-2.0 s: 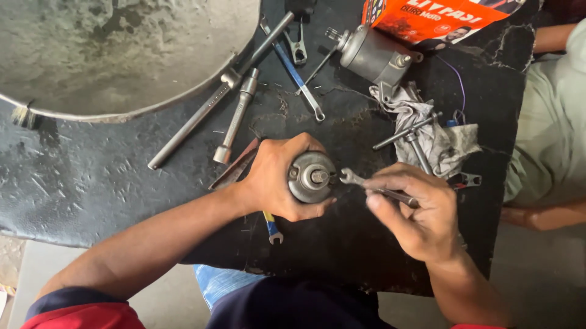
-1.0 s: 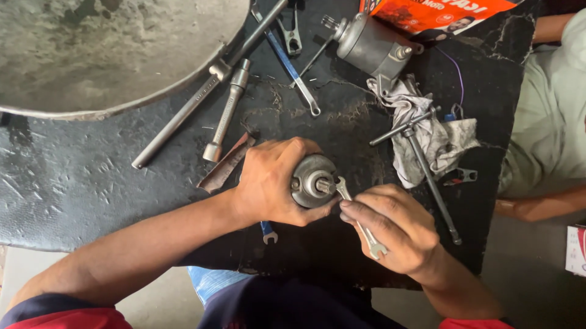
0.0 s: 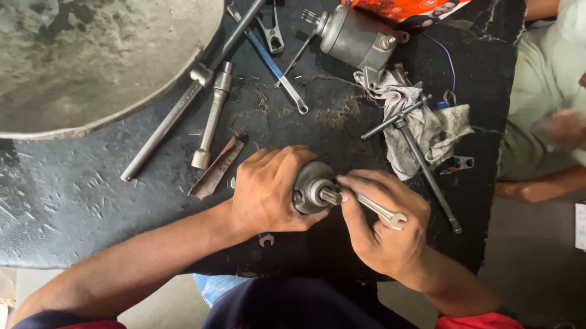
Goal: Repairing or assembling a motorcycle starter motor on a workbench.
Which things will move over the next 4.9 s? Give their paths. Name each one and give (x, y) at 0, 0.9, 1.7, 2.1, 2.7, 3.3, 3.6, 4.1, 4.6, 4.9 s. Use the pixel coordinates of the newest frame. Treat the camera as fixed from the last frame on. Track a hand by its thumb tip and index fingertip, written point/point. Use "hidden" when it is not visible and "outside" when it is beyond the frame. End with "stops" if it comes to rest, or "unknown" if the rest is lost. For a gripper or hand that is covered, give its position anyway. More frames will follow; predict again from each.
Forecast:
gray starter motor: (314, 188) (305, 191) (306, 182) (308, 180) (308, 208) (309, 200) (306, 188) (309, 187) (311, 195) (309, 194)
small silver open-end wrench: (372, 206) (367, 209) (376, 199) (372, 200) (373, 226) (400, 201) (379, 214) (376, 204) (377, 191) (414, 192)
left hand: (327, 203)/(311, 159) (311, 217)/(319, 174) (329, 203)/(313, 155) (329, 196)/(313, 154) (314, 237)/(318, 200) (322, 227)/(322, 184) (328, 212)/(316, 168) (328, 208)/(316, 160) (320, 219)/(321, 174) (324, 216)/(319, 171)
right hand: (346, 188)/(345, 174) (343, 205)/(351, 205) (347, 197)/(360, 185) (347, 193)/(360, 186) (351, 232)/(356, 224) (375, 205)/(385, 197) (349, 208)/(367, 200) (350, 197)/(360, 194) (364, 204)/(366, 198) (397, 199)/(403, 194)

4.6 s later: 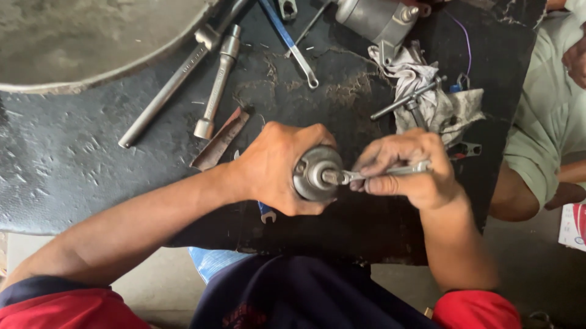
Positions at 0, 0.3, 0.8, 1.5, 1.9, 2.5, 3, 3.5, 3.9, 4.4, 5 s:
gray starter motor: (317, 174) (316, 172) (320, 169) (320, 180) (321, 189) (321, 153) (322, 166) (320, 160) (321, 156) (320, 155) (320, 163)
small silver open-end wrench: (385, 173) (424, 174) (383, 198) (390, 179) (411, 156) (373, 185) (386, 160) (398, 179) (381, 184) (381, 176) (392, 168)
left hand: (325, 199)/(329, 152) (329, 195)/(328, 148) (338, 192)/(328, 139) (327, 203)/(333, 157) (333, 210)/(336, 168) (352, 178)/(326, 123) (336, 189)/(337, 140) (344, 187)/(328, 133) (350, 189)/(324, 128) (346, 188)/(325, 128) (334, 190)/(332, 141)
right hand: (370, 185)/(373, 180) (406, 182)/(412, 176) (353, 189)/(371, 181) (372, 196)/(379, 190) (398, 169)/(399, 157) (351, 171)/(364, 165) (371, 175)/(373, 170) (369, 176)/(376, 163) (355, 173)/(365, 164) (360, 171)/(365, 165) (372, 172)/(385, 160)

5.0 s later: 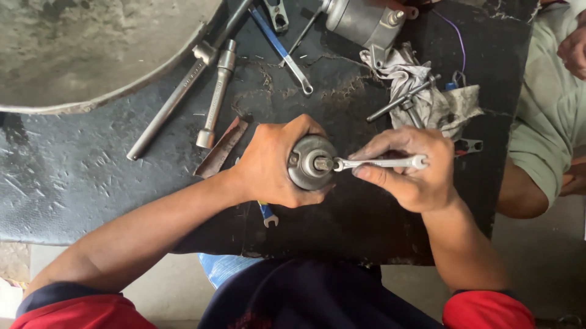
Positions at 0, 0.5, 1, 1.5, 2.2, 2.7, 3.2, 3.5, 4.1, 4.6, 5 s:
small silver open-end wrench: (381, 163) (387, 141) (379, 176) (380, 180) (375, 176) (361, 192) (369, 151) (381, 118) (365, 182) (365, 119) (372, 176)
left hand: (327, 188)/(320, 141) (334, 181)/(321, 129) (332, 181)/(320, 135) (322, 182)/(315, 138) (326, 180)/(314, 134) (327, 179)/(313, 135) (323, 180)/(312, 136) (325, 184)/(316, 137) (331, 174)/(314, 128) (325, 184)/(320, 137) (331, 172)/(312, 127)
right hand: (362, 168)/(373, 156) (370, 145)/(385, 135) (356, 166)/(369, 170) (361, 169)/(375, 174) (358, 173)/(378, 168) (343, 174)/(358, 182) (366, 157)/(381, 143) (383, 125)/(392, 105) (350, 176)/(366, 183) (366, 121)/(366, 97) (356, 166)/(387, 171)

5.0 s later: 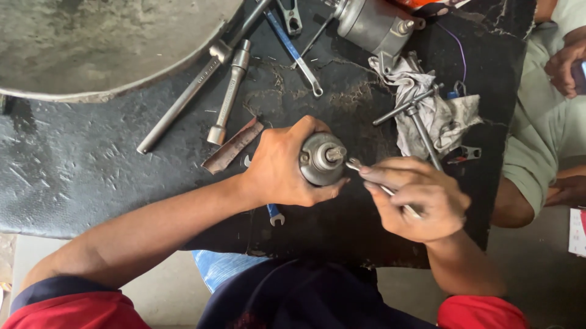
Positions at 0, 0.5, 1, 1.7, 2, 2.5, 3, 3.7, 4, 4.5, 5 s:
gray starter motor: (322, 160) (322, 159) (323, 161) (334, 167) (327, 153) (328, 151) (325, 147) (334, 152) (328, 161) stops
small silver open-end wrench: (384, 188) (374, 191) (392, 141) (449, 188) (346, 226) (333, 212) (357, 201) (388, 223) (365, 217) (355, 213) (393, 179)
left hand: (341, 182)/(325, 136) (338, 181)/(326, 136) (339, 188)/(332, 142) (343, 200)/(342, 140) (355, 174)/(321, 121) (355, 180)/(324, 120) (339, 172)/(320, 116) (338, 183)/(335, 127) (333, 190)/(328, 129) stops
right hand: (367, 177)/(399, 185) (356, 182)/(382, 198) (398, 144)/(411, 128) (444, 181)/(473, 181) (334, 231)/(351, 236) (319, 212)/(331, 214) (345, 202)/(366, 203) (373, 226)/(397, 229) (353, 218)/(371, 221) (347, 214)/(361, 213) (388, 189)/(401, 186)

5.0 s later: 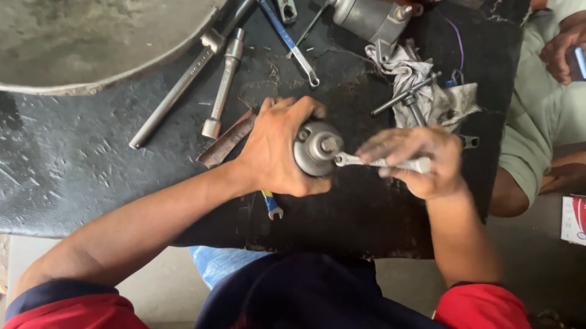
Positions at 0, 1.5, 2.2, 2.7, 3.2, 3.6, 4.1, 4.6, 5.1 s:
small silver open-end wrench: (383, 163) (382, 157) (383, 171) (387, 164) (392, 150) (390, 152) (382, 167) (386, 153) (359, 192)
right hand: (378, 173)/(390, 169) (377, 158)/(389, 155) (363, 162)/(367, 156) (360, 156)/(364, 152) (365, 158)/(372, 135) (359, 151)/(373, 146) (352, 157)/(366, 163) (354, 160)/(363, 160) (342, 170)/(355, 167)

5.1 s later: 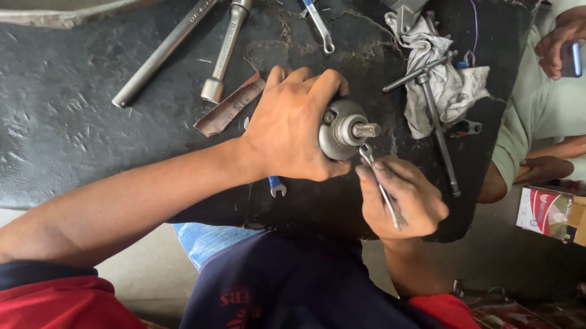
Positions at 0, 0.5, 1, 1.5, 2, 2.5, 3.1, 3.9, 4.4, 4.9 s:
small silver open-end wrench: (381, 187) (371, 184) (408, 134) (376, 184) (375, 186) (403, 165) (417, 135) (408, 175) (398, 175) (411, 155)
right hand: (364, 160)/(380, 160) (356, 159)/(371, 160) (396, 137)/(398, 125) (363, 156)/(376, 158) (368, 158)/(373, 156) (374, 163)/(382, 153) (399, 147)/(400, 145) (378, 161)/(382, 150) (371, 158)/(380, 150) (386, 152)/(386, 141)

